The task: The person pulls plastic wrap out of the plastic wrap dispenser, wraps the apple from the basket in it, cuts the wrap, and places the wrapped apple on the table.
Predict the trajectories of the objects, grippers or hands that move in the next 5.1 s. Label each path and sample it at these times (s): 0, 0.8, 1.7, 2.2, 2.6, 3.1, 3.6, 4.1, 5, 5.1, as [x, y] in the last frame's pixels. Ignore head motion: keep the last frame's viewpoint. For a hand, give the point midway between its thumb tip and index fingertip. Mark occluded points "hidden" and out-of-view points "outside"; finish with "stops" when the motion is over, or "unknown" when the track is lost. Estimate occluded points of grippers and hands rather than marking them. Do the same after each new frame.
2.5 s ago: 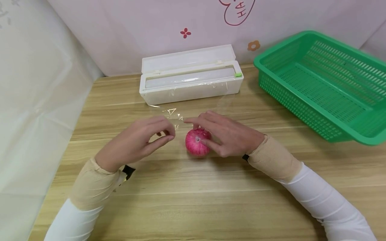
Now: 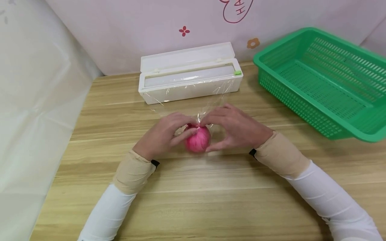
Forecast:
pink-red apple: [197, 139] [196, 132] [196, 124] [195, 120] [195, 115] [195, 111] [193, 107] [193, 102] stops
clear plastic wrap sheet: [193, 111] [192, 109] [192, 105] [191, 103] [192, 101] [192, 98] [192, 98] [192, 96] stops
left hand: [202, 131] [198, 135] [197, 123] [193, 117] [195, 117] [197, 113] [193, 105] [190, 107] [191, 102] [192, 103]
right hand: [207, 139] [205, 130] [204, 125] [204, 118] [204, 112] [202, 106] [202, 109] [200, 103] stops

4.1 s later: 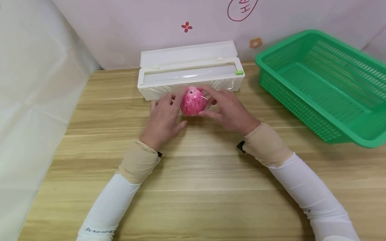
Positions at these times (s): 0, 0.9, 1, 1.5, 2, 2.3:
pink-red apple: [194, 101] [193, 99] [193, 100] [192, 100] [193, 86] [191, 67]
clear plastic wrap sheet: [193, 95] [192, 93] [192, 92] [191, 93] [192, 84] [192, 68]
left hand: [191, 106] [191, 101] [192, 102] [191, 100] [192, 87] [190, 70]
right hand: [200, 103] [200, 101] [200, 101] [199, 100] [201, 87] [200, 68]

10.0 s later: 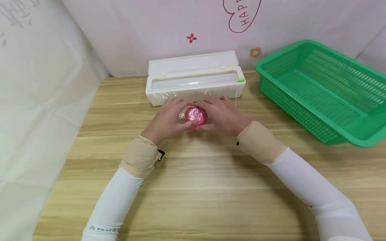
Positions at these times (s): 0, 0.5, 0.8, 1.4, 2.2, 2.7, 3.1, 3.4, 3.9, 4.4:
pink-red apple: [195, 117] [195, 113] [195, 111] [196, 108] [196, 105] [196, 104] [196, 106] [196, 107] [197, 103] [197, 111]
clear plastic wrap sheet: [195, 103] [195, 102] [195, 103] [197, 103] [200, 101] [202, 100] [207, 104] [207, 105] [207, 102] [207, 106]
left hand: [199, 115] [197, 114] [197, 109] [199, 109] [199, 107] [200, 105] [200, 103] [201, 107] [202, 106] [200, 110]
right hand: [199, 118] [197, 114] [198, 112] [199, 105] [201, 104] [204, 100] [236, 78] [242, 82] stops

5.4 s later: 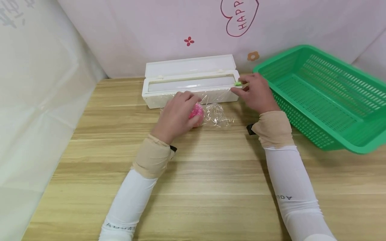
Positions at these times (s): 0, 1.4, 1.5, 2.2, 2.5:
clear plastic wrap sheet: [206, 112] [178, 114] stops
left hand: [205, 106] [245, 77] [244, 78] [239, 80] unknown

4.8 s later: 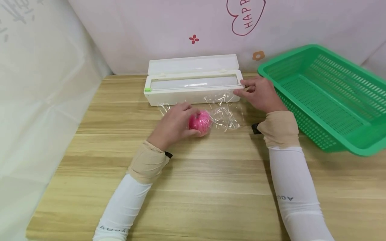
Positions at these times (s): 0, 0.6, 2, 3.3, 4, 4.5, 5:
pink-red apple: [200, 123] [197, 130] [199, 113] [191, 117] stops
clear plastic wrap sheet: [208, 116] [206, 126] [204, 112] [204, 109] [206, 104] stops
left hand: [204, 125] [199, 126] [202, 114] [197, 113] stops
right hand: [240, 87] [239, 84] [200, 111] [222, 86] [228, 84] [230, 80] [229, 80]

